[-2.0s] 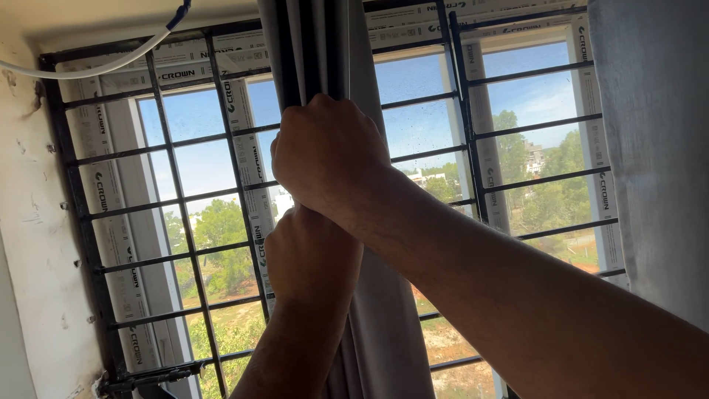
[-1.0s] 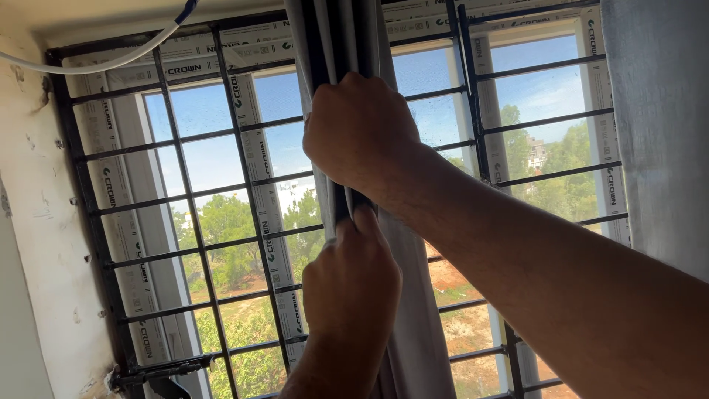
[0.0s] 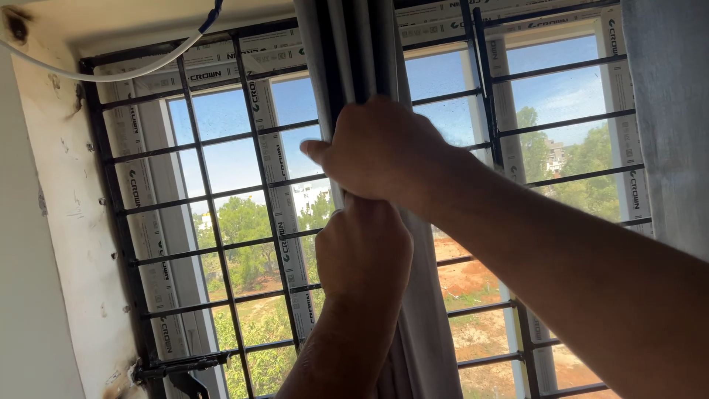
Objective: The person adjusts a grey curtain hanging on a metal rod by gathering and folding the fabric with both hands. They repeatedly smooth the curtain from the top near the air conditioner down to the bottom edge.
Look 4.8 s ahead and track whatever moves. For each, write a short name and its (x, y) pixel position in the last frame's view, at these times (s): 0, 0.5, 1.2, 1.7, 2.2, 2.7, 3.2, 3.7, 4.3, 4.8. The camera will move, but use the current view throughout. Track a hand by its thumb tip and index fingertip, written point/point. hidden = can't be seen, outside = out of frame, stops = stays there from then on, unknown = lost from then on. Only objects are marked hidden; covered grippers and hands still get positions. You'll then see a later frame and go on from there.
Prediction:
grey curtain: (379, 194) (381, 202) (378, 212) (377, 212) (379, 224) (372, 226) (369, 167) (367, 200) (366, 194) (371, 266)
left hand: (376, 211)/(369, 212) (376, 215)/(366, 216) (382, 225)/(381, 239) (379, 240)/(378, 251) (407, 259)/(393, 263) (421, 267)/(382, 245) (414, 276)/(392, 288) (400, 308)/(380, 307) (393, 311)/(380, 310) (388, 323)/(381, 329)
right hand: (312, 153)/(360, 169) (335, 133)/(364, 162) (333, 151)/(370, 179) (330, 187)/(371, 206) (346, 147)/(378, 172) (344, 146)/(370, 174) (341, 196)/(368, 218) (337, 249)/(371, 276) (333, 240)/(360, 262) (294, 189)/(347, 200)

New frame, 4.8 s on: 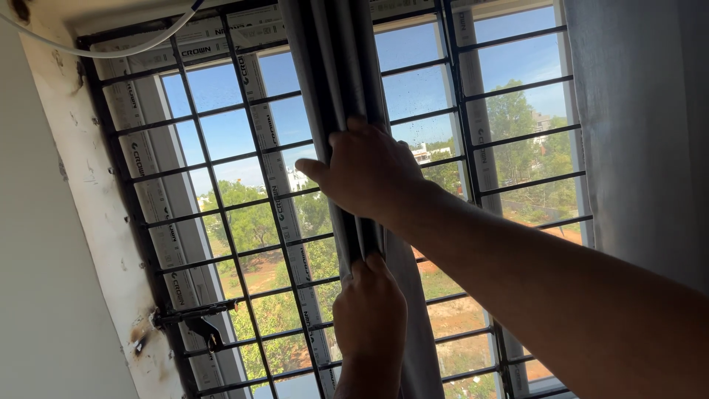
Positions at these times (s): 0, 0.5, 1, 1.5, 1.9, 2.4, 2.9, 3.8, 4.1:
grey curtain: (363, 227) (363, 170) (357, 167) (358, 156) (360, 149) (361, 167) (357, 162) (359, 155) (360, 156)
left hand: (377, 271)/(372, 276) (387, 256)/(363, 252) (387, 268)/(375, 270) (390, 268)/(385, 272) (394, 261)/(383, 261) (400, 267)/(384, 276) (394, 269)/(375, 273) (385, 291)/(379, 295) (404, 317)/(389, 317)
right hand: (302, 168)/(343, 175) (348, 217)/(361, 230) (312, 213)/(355, 229) (337, 177)/(361, 203) (338, 167)/(360, 191) (337, 186)/(358, 210) (319, 194)/(347, 209) (326, 174)/(349, 191) (338, 171)/(365, 206)

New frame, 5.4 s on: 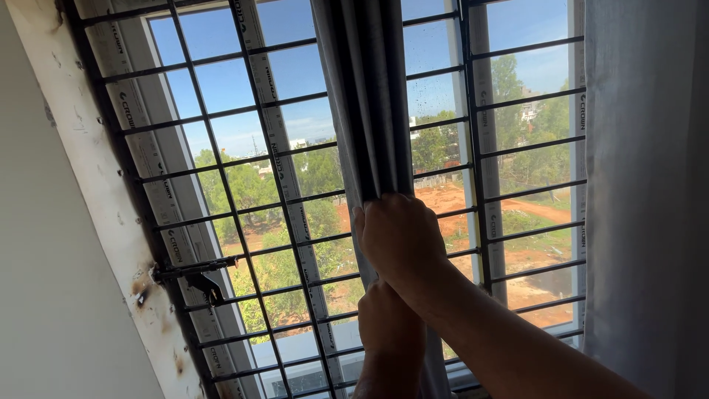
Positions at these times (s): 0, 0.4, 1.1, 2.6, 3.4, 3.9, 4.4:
grey curtain: (377, 177) (375, 185) (377, 204) (385, 227) (379, 224) (385, 244) (385, 247)
left hand: (415, 294)/(404, 297) (416, 296)/(400, 289) (435, 293)/(387, 263) (423, 310)/(391, 278) (411, 330)/(399, 319) (417, 325)/(406, 320) (410, 351)/(407, 351)
right hand: (357, 210)/(377, 231) (351, 220)/(378, 230) (357, 232)/(382, 259) (368, 256)/(393, 283) (357, 252)/(376, 264) (363, 277)/(381, 293) (345, 285)/(384, 303)

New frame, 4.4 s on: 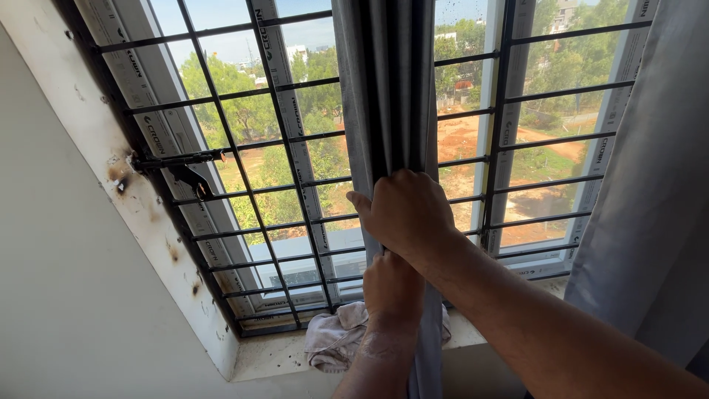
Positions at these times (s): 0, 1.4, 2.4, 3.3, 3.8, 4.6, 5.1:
grey curtain: (394, 161) (392, 192) (396, 221) (399, 219) (398, 225) (394, 234) (393, 232)
left hand: (410, 266)/(407, 265) (412, 270)/(398, 257) (404, 275)/(405, 288) (419, 283)/(408, 277) (415, 300)/(399, 291) (405, 304)/(391, 304) (416, 307)/(403, 298)
right hand: (350, 197)/(390, 218) (357, 235)/(384, 238) (352, 298)/(389, 292) (350, 287)/(385, 272) (351, 295)/(389, 279) (348, 302)/(383, 284) (347, 265)/(379, 270)

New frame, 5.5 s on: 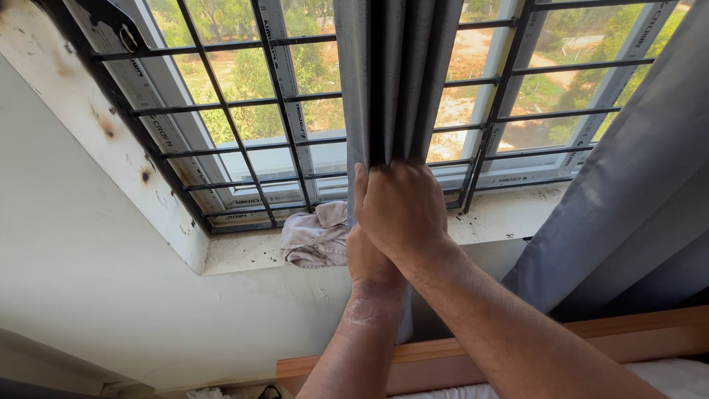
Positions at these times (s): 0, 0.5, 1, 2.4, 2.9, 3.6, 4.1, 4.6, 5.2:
grey curtain: (390, 139) (394, 141) (395, 94) (387, 109) (383, 88) (387, 126) (385, 141) (388, 104) (388, 151)
left hand: (407, 226)/(395, 220) (411, 218)/(394, 189) (402, 220)/(396, 213) (407, 187)/(393, 185) (408, 164)/(398, 168) (407, 177)/(393, 174) (397, 172)/(387, 169) (408, 170)/(389, 176) (402, 175)/(395, 174)
right hand: (361, 169)/(379, 191) (362, 189)/(378, 210) (359, 131)/(382, 138) (364, 131)/(375, 157) (360, 109)/(373, 127) (360, 31)/(387, 44) (363, 87)/(387, 97) (368, 142)/(385, 148) (358, 141)/(367, 113)

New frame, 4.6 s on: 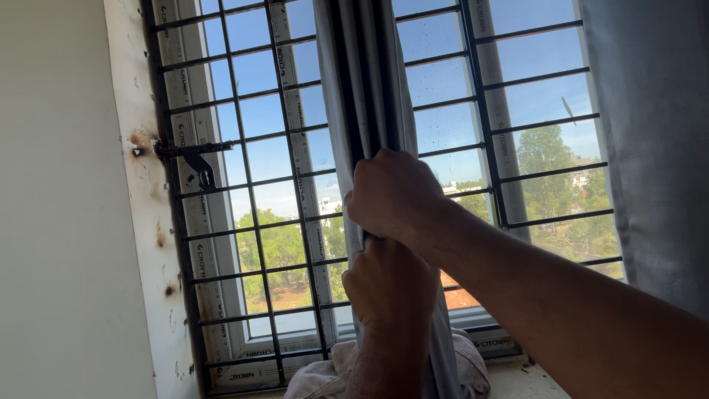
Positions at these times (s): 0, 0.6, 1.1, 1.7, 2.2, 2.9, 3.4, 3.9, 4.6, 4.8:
grey curtain: (374, 144) (390, 223) (400, 228) (391, 123) (394, 161) (398, 167) (392, 183) (396, 190) (381, 202) (383, 203)
left hand: (420, 244)/(397, 259) (417, 264)/(407, 263) (428, 274)/(417, 288) (437, 237)/(416, 240) (429, 278)/(416, 271) (425, 271)/(415, 263) (412, 301)/(408, 295) (444, 307)/(401, 277) (412, 328)/(397, 332) (411, 328)/(391, 325)
right hand: (358, 194)/(382, 207) (347, 199)/(360, 179) (366, 153)/(393, 181) (374, 151)/(396, 176) (369, 191)/(397, 216) (354, 231)/(402, 241) (366, 226)/(392, 248) (363, 226)/(387, 250) (354, 280)/(383, 294) (341, 283)/(386, 305)

